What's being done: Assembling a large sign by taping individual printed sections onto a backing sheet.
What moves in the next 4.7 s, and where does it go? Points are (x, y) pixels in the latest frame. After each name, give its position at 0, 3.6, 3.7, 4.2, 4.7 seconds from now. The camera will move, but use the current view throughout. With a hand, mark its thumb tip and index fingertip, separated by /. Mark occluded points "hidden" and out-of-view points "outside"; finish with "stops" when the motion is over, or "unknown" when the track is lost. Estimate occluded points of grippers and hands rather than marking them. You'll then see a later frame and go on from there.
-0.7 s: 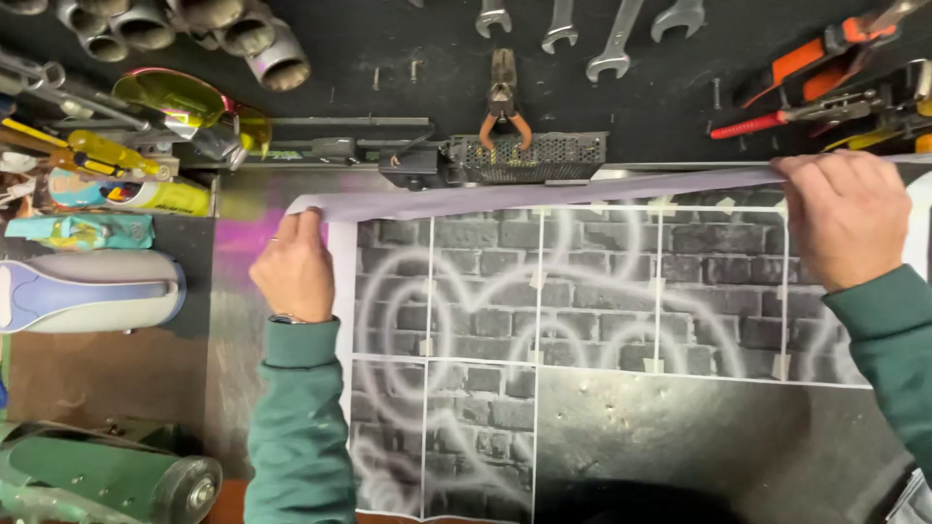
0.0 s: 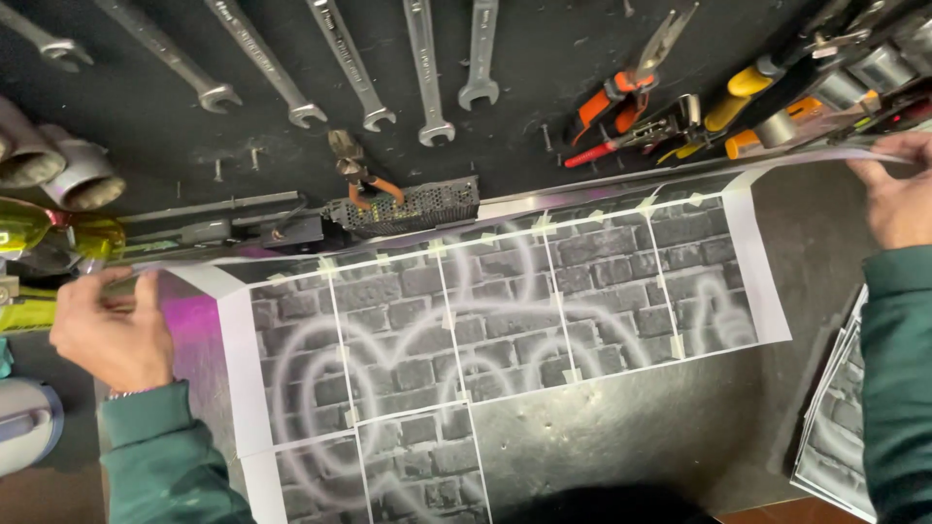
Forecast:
large taped brick-print poster: (502, 298) (477, 324) (455, 384) (428, 421) (428, 421)
printed sheet with wide white margin: (309, 488) (309, 488) (309, 488) (309, 488) (335, 515)
left hand: (152, 283)/(135, 282) (252, 413)/(204, 404) (257, 450)/(220, 443) outside outside
right hand: (860, 174)/(883, 166) (615, 262)/(616, 245) (597, 301)/(593, 280) (466, 489)/(454, 477) (479, 519)/(460, 505)

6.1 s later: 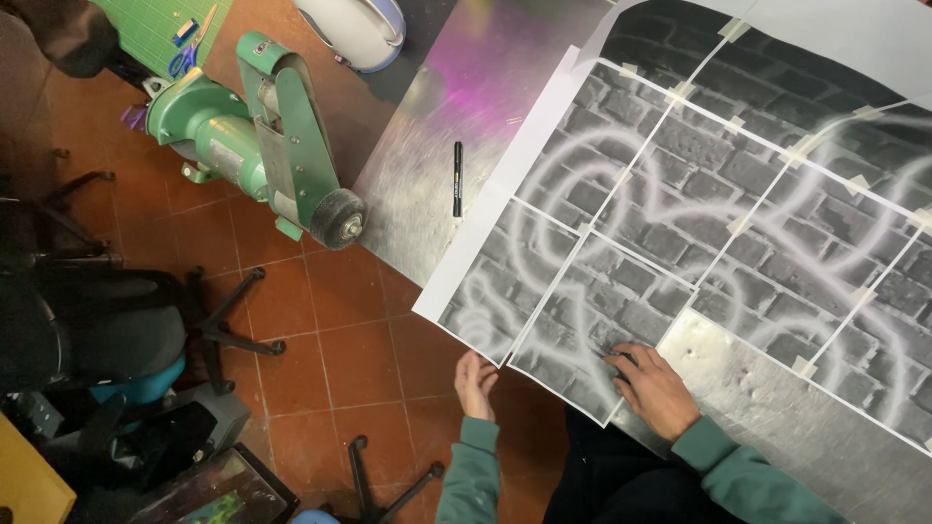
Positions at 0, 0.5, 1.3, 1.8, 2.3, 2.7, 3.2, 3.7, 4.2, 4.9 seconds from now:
printed brick sheet with thin border: (603, 326) (597, 323) (586, 330) stops
left hand: (476, 359)/(478, 352) (551, 374)/(548, 379) (535, 379)/(533, 384) (533, 383)/(532, 390) (530, 383)/(530, 389) (531, 383)/(530, 391) (532, 383)/(529, 390) (478, 353)/(488, 354) stops

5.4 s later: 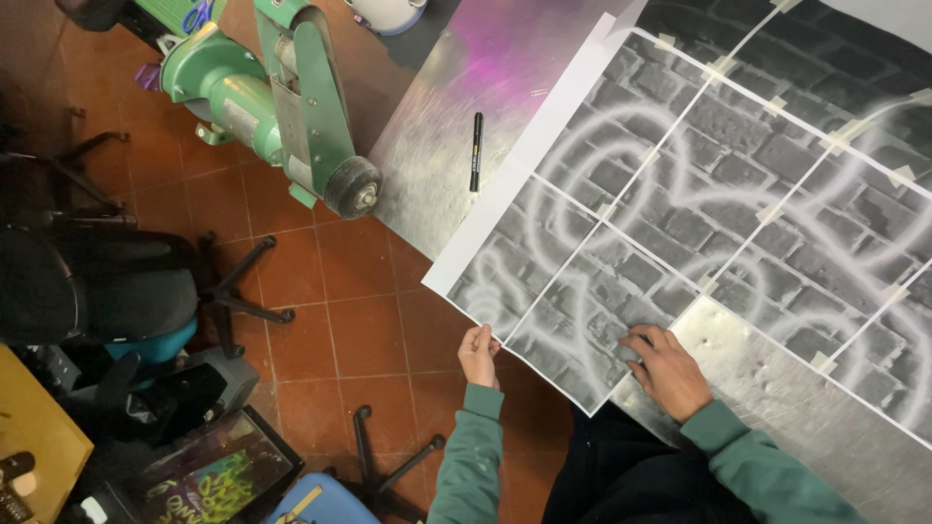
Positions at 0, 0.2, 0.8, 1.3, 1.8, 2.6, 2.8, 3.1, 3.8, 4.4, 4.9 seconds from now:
printed sheet with wide white margin: (511, 256) (511, 256) (515, 208) stops
roll of masking tape: hidden hidden outside outside outside (574, 523) (486, 485) (435, 423) (401, 263) (317, 219) (331, 216)
left hand: (485, 326)/(489, 330) (482, 326)/(487, 331) (483, 323)/(483, 327) (695, 384)/(687, 382) outside outside/(605, 519) (525, 506)/(505, 467) (461, 438)/(435, 388) (433, 314)/(429, 262) (366, 254)/(374, 232) (373, 257)/(379, 251)
right hand: (630, 364)/(621, 341) (630, 365)/(621, 342) (733, 404)/(733, 385) outside outside outside/(622, 510) (532, 501)/(532, 482) (494, 414)/(492, 388) (439, 301)/(448, 294) (425, 304)/(423, 304) (423, 273)/(431, 270)

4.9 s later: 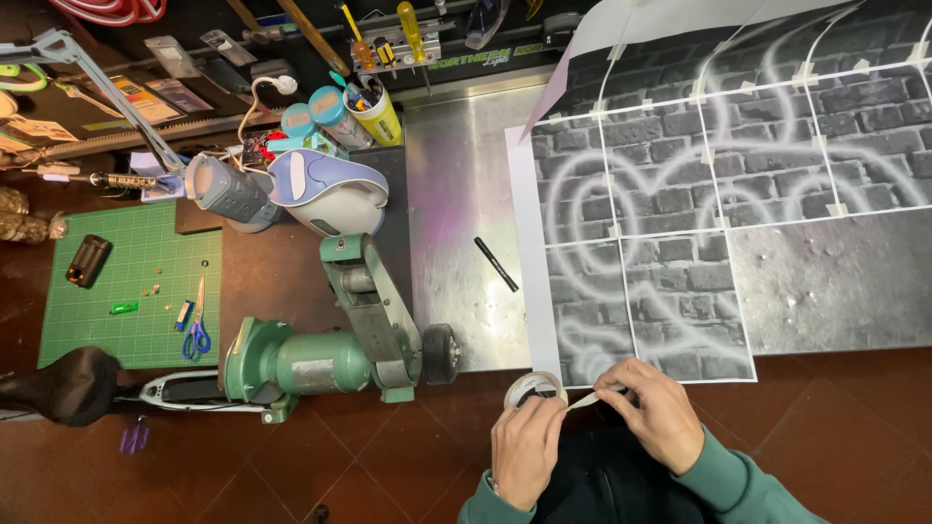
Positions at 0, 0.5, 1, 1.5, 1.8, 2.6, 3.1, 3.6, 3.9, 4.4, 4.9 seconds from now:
roll of masking tape: (534, 397) (542, 406) (482, 345) (459, 334) stops
strip of masking tape: (581, 402) (581, 398) (638, 321) (631, 356) (634, 354) hidden hidden hidden hidden hidden hidden
left hand: (561, 411)/(561, 404) (574, 393)/(571, 390) (499, 355)/(508, 325) (626, 363)/(624, 333) (629, 359)/(630, 355) (627, 329)/(628, 277) (629, 342)/(618, 271) stops
right hand: (601, 393)/(602, 387) (584, 390)/(587, 384) (648, 335)/(640, 313) (639, 360)/(632, 321) (642, 356)/(642, 348) (635, 299)/(635, 261) (678, 299)/(699, 258) (714, 278)/(757, 248) (692, 262)/(701, 245) (615, 256)/(610, 220) (605, 255)/(611, 220)

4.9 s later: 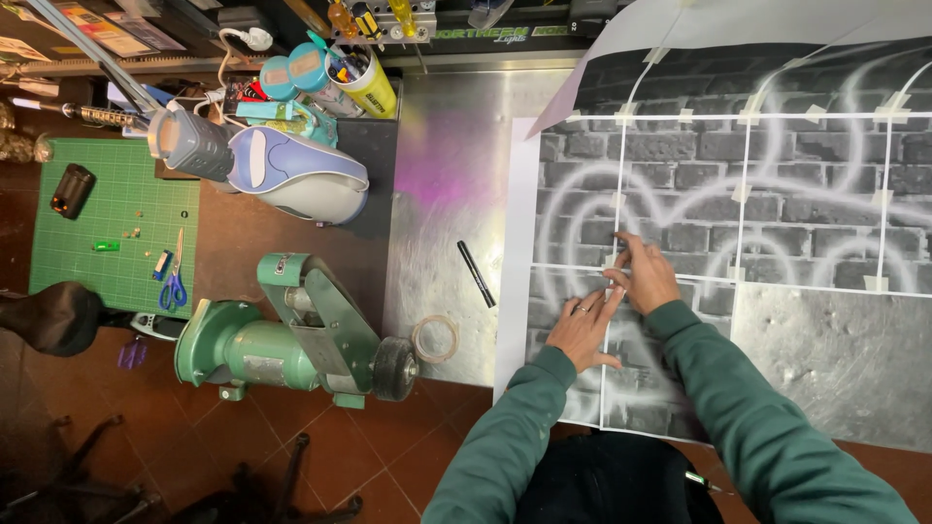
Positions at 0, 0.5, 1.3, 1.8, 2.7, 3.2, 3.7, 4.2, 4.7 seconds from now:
left hand: (618, 369)/(617, 289) (616, 367)/(614, 287) (611, 364)/(605, 283) (611, 363)/(599, 281) (607, 330)/(598, 281) (610, 322)/(611, 288) (612, 323)/(616, 291) (616, 329)/(613, 285) (609, 317)/(616, 285)
right hand: (607, 273)/(621, 235) (605, 259)/(628, 230) (613, 294)/(613, 273) (619, 285)/(618, 275) (515, 247)/(521, 231) (509, 250)/(526, 238) (499, 246)/(514, 240) (502, 244)/(518, 235) (510, 255)/(518, 255)

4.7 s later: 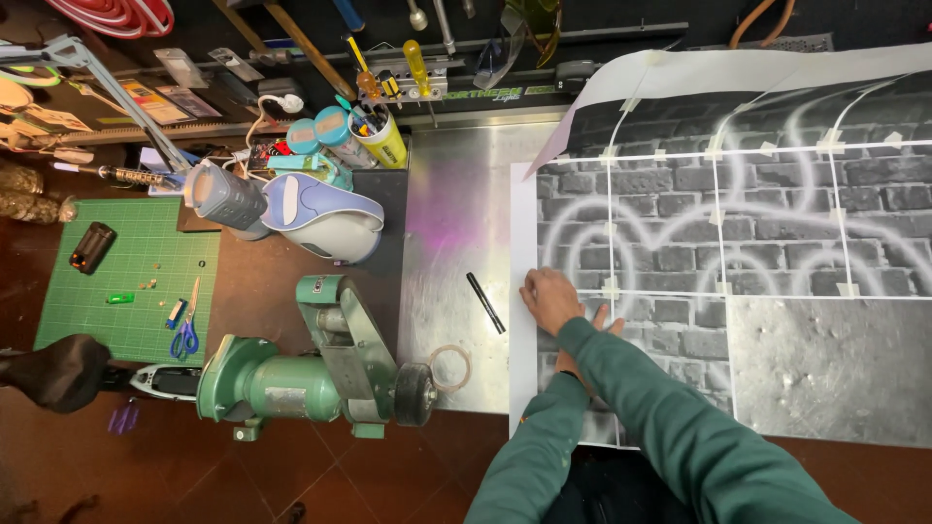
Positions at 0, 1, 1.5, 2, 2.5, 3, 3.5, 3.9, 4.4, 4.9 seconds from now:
roll of masking tape: (447, 367) (498, 430) (496, 473) (508, 466) (466, 375) (459, 382) stops
small piece of masking tape: hidden hidden hidden (555, 456) (674, 448) (653, 447) (760, 438) (787, 460) (665, 403) (648, 391)
left hand: (618, 351)/(621, 320) (503, 454)/(504, 448) (519, 471)/(516, 448) (535, 484)/(540, 475) (484, 386)/(501, 358) (622, 499)/(623, 497) (621, 459)/(628, 465) (619, 460)/(628, 470) (613, 456)/(620, 457) (610, 455)/(612, 452)
right hand: (523, 294)/(530, 293) (524, 447)/(522, 413) (529, 474)/(531, 462) (564, 450)/(565, 447) (680, 449)/(689, 414) (658, 449)/(660, 437) (726, 460)/(753, 435) (743, 468)/(785, 454) (643, 445)/(644, 418) (627, 446)/(628, 415)

